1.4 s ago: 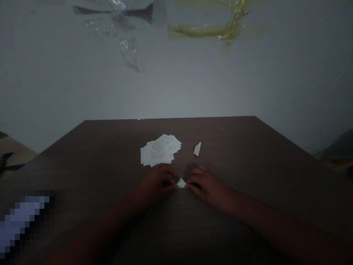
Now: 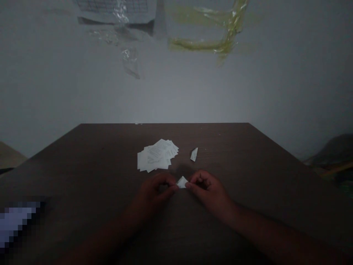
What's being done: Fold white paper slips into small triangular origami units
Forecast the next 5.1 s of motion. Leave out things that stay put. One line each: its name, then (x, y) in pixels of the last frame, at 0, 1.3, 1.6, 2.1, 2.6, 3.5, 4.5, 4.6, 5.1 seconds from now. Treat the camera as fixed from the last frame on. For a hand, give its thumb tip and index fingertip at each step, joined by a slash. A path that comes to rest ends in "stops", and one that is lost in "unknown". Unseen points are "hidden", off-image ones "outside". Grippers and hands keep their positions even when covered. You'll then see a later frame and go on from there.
white paper slip folded into a small boat shape: (182, 183) (183, 189) (182, 188) (181, 191) (182, 191) (182, 184) (181, 188) (182, 189) (180, 186)
right hand: (184, 185)/(191, 186) (177, 192)/(183, 191) (178, 192)/(184, 188) (179, 198)/(182, 191) (182, 198)/(187, 193) (179, 189)/(181, 187) (182, 188)/(180, 186) (181, 189)/(179, 187) (176, 196)/(181, 186)

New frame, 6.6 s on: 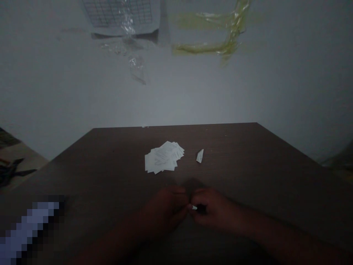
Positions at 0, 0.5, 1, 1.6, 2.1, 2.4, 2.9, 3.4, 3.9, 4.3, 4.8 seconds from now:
white paper slip folded into a small boat shape: (194, 208) (189, 201) (189, 194) (188, 194) (188, 196) (187, 190) (180, 182) (186, 190) (186, 191) (186, 188) (187, 191)
left hand: (190, 207)/(184, 219) (184, 200)/(185, 210) (181, 187)/(180, 197) (186, 189)/(185, 197) (188, 192)/(185, 199) (183, 183)/(180, 189) (176, 176)/(172, 180) (177, 196)/(188, 184) (178, 196)/(183, 196) (177, 190)/(176, 195) (182, 192)/(178, 194)
right hand: (190, 216)/(197, 220) (186, 206)/(194, 216) (187, 194)/(194, 206) (186, 192)/(192, 205) (186, 194)/(190, 199) (189, 187)/(194, 193) (188, 195)/(191, 182) (193, 193)/(188, 197) (192, 194)/(188, 197) (193, 189)/(192, 193) (188, 191)/(193, 192)

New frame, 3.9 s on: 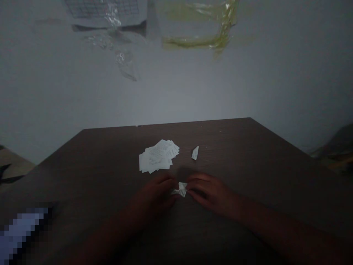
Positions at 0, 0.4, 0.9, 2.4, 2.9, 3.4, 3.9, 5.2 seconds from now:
white paper slip folded into a small boat shape: (181, 189) (181, 186) (182, 189) (184, 187) (180, 191) (183, 193) (183, 200) (188, 152)
left hand: (173, 195)/(179, 194) (172, 189)/(171, 194) (177, 191)/(174, 193) (180, 188)/(181, 186) (183, 197)/(182, 195) (182, 191)/(179, 198) unknown
right hand: (187, 192)/(184, 195) (189, 187)/(188, 191) (183, 189)/(189, 189) (184, 177)/(183, 177) (180, 194)/(185, 189) (182, 201)/(192, 206) (181, 205)/(190, 212) (193, 162)/(191, 165)

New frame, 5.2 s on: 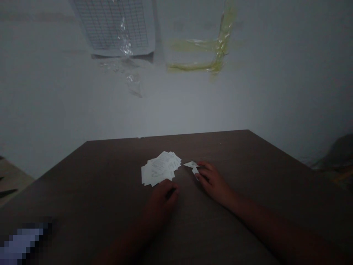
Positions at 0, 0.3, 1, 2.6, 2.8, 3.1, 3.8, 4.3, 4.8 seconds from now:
white paper slip folded into a small boat shape: (190, 164) (189, 165) (174, 177) (173, 186) (174, 187) (174, 188) (175, 186) (177, 185) (178, 181)
small folded white origami unit: (195, 171) (194, 171) (173, 181) (175, 174) (176, 175) (177, 181) stops
left hand: (177, 190)/(179, 194) (181, 193)/(183, 190) (174, 179)/(174, 173) (177, 184)/(175, 187) (176, 184)/(175, 188) (176, 184)/(176, 186) (176, 183)/(176, 182) (177, 182)/(177, 181) (179, 183)/(177, 185)
right hand: (196, 175)/(193, 177) (191, 170)/(190, 173) (175, 176)/(177, 184) (176, 187)/(176, 195) (176, 189)/(176, 196) (175, 188)/(182, 200) (179, 187)/(186, 200) (176, 183)/(183, 197) (179, 192)/(173, 185)

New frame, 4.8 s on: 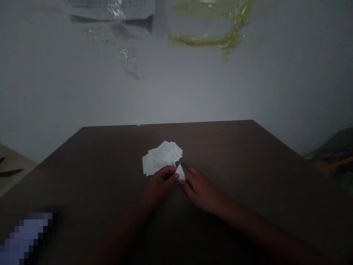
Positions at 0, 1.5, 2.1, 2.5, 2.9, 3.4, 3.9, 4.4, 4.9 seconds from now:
white paper slip folded into a small boat shape: (180, 173) (177, 175) (179, 178) (185, 172) (198, 156) stops
small folded white origami unit: (183, 176) (180, 177) (181, 180) (186, 173) (198, 159) (199, 155) stops
white rectangular paper slip: hidden hidden hidden hidden hidden hidden (169, 168) (181, 165) (187, 171)
right hand: (180, 182)/(174, 175) (181, 179)/(177, 178) (184, 179)/(181, 181) (187, 172)/(186, 177) (198, 157)/(195, 157) (186, 175)/(179, 170) (176, 193)/(168, 179) (180, 186)/(171, 182) (187, 180)/(180, 181)

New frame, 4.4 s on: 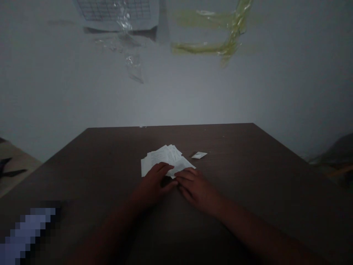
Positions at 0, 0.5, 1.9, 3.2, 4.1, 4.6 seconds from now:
white rectangular paper slip: (181, 166) (187, 172) (183, 189) (189, 183) (180, 185) (179, 188)
left hand: (173, 180)/(176, 171) (170, 180)/(175, 173) (177, 199)/(185, 193) (179, 195)/(186, 186) (173, 187)/(178, 184) (170, 190)/(176, 189)
right hand: (180, 186)/(170, 182) (187, 181)/(179, 181) (188, 184)/(185, 185) unknown

